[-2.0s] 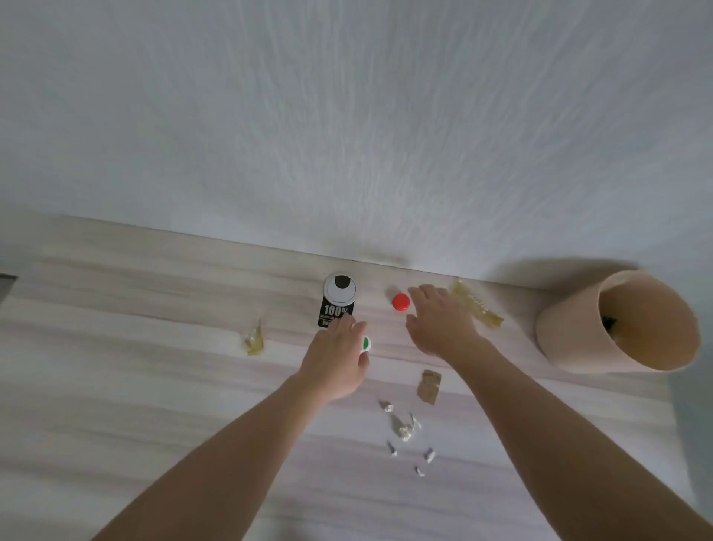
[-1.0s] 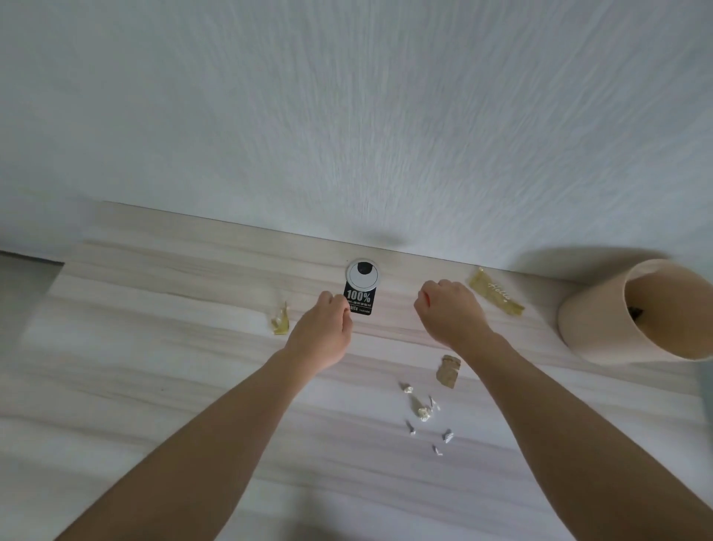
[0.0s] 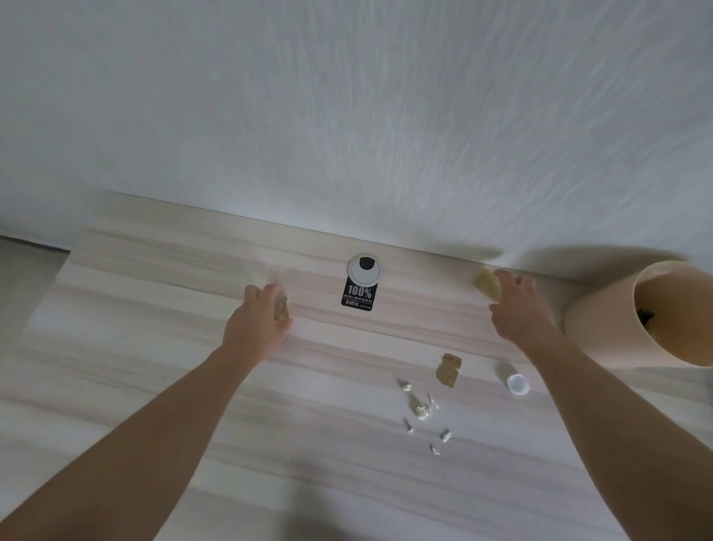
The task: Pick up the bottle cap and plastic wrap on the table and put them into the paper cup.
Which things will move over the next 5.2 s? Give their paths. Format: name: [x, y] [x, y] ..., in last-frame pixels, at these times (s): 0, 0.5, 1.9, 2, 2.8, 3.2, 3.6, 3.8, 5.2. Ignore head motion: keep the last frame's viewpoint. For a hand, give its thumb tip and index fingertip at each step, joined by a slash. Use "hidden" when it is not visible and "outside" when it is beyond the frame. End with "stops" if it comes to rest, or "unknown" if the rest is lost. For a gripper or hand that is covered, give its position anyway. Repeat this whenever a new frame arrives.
small yellow plastic wrap: [281, 305] [302, 310] hidden hidden hidden hidden hidden hidden hidden
long yellow plastic wrap: [488, 283] [483, 286] [496, 303] hidden hidden hidden hidden hidden hidden
white bottle cap: [517, 384] [517, 384] [517, 384] [517, 384] [517, 384] [517, 384] [516, 384] [515, 381] outside
brown cardboard scrap: [448, 369] [448, 369] [448, 369] [448, 369] [448, 369] [448, 369] [454, 366] [453, 365] [518, 433]
left hand: [290, 321]/[279, 297] [289, 319]/[284, 318] [296, 321]/[316, 323] [305, 325]/[318, 335] [427, 339]/[437, 340] [467, 391]/[464, 347] [461, 390]/[454, 350] [462, 390]/[452, 349] [524, 442]/[525, 433]
right hand: [494, 305]/[497, 276] [489, 299]/[492, 286] [500, 302]/[493, 299] [512, 312]/[507, 325] [590, 397]/[597, 396] [524, 399]/[536, 362] [505, 386]/[518, 369] [508, 382]/[516, 375] outside

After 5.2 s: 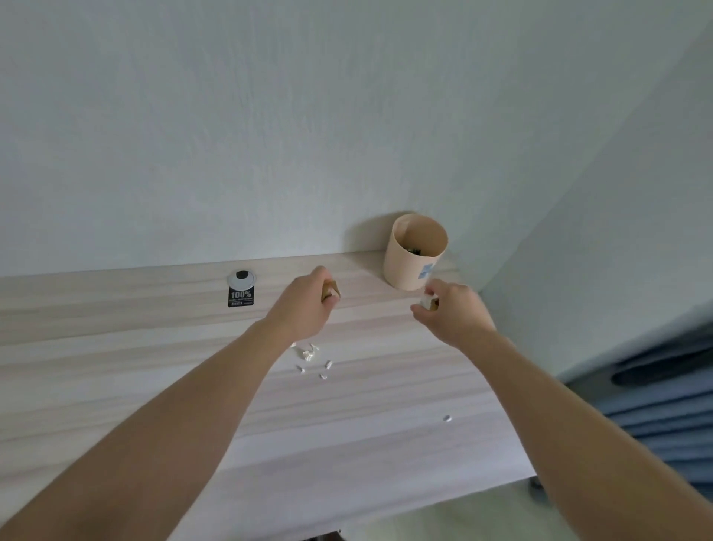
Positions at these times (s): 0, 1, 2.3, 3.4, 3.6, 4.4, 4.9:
white bottle cap: [428, 301] [536, 227] [521, 205] [489, 194] hidden hidden hidden
brown cardboard scrap: [330, 291] [445, 220] hidden hidden hidden hidden hidden
left hand: [332, 292]/[331, 288] [450, 220]/[449, 218] [445, 213]/[438, 191] [385, 188]/[370, 171] [358, 190]/[343, 174] [325, 200]/[312, 185] [332, 206]/[317, 190]
right hand: [417, 303]/[429, 298] [526, 227]/[543, 231] [513, 203]/[530, 208] [480, 193]/[493, 196] [454, 192]/[466, 191] [420, 208]/[414, 184] [436, 205]/[432, 180]

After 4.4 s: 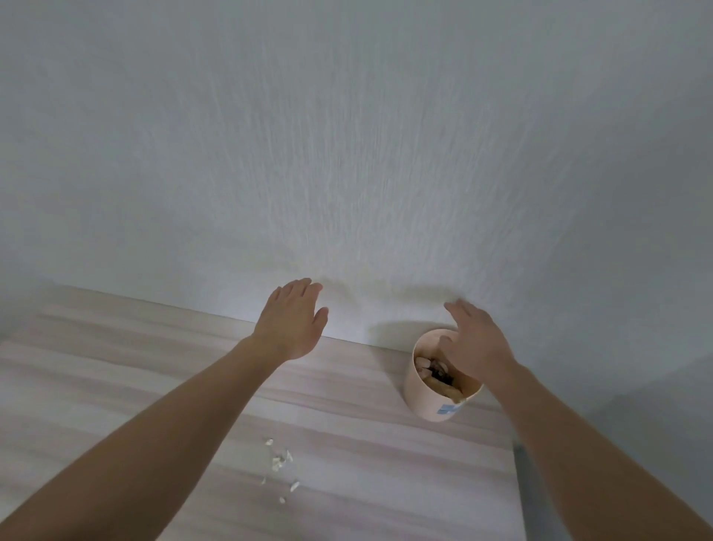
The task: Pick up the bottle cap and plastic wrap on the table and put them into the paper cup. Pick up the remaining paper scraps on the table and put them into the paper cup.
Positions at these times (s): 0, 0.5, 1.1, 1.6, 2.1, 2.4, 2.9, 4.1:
bunch of white paper scraps: [277, 462] [277, 462] [277, 462] [277, 462] [277, 462] [277, 462] [277, 462] [265, 475]
small white paper scrap: hidden hidden outside outside outside outside [315, 517] hidden
left hand: [323, 306]/[318, 283] [317, 320]/[312, 295] [264, 432]/[268, 400] [243, 519]/[252, 485] outside/[231, 502] [225, 507]/[233, 472] [252, 476]/[264, 441] [262, 479]/[270, 468]
right hand: [445, 335]/[448, 302] [458, 344]/[465, 309] [435, 494]/[453, 446] outside outside outside [329, 517]/[327, 520] [282, 495]/[294, 480]

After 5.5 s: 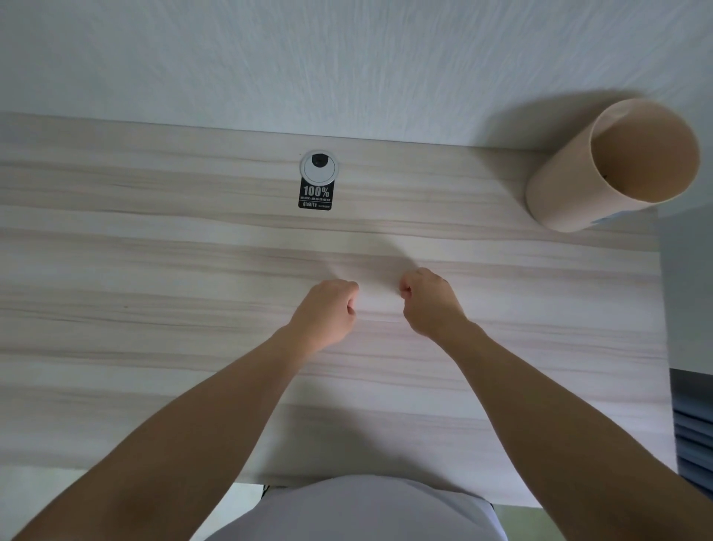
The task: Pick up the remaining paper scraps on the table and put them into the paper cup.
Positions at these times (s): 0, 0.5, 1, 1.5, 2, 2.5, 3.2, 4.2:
left hand: [338, 306]/[343, 308] [318, 292]/[322, 295] [349, 248]/[356, 256] [483, 155]/[493, 164] [534, 108]/[547, 114] [522, 105]/[535, 109] [558, 95]/[578, 102] outside
right hand: [418, 294]/[405, 295] [458, 286]/[443, 286] [547, 256]/[527, 259] outside [705, 124]/[690, 128] [692, 129]/[666, 146] outside outside

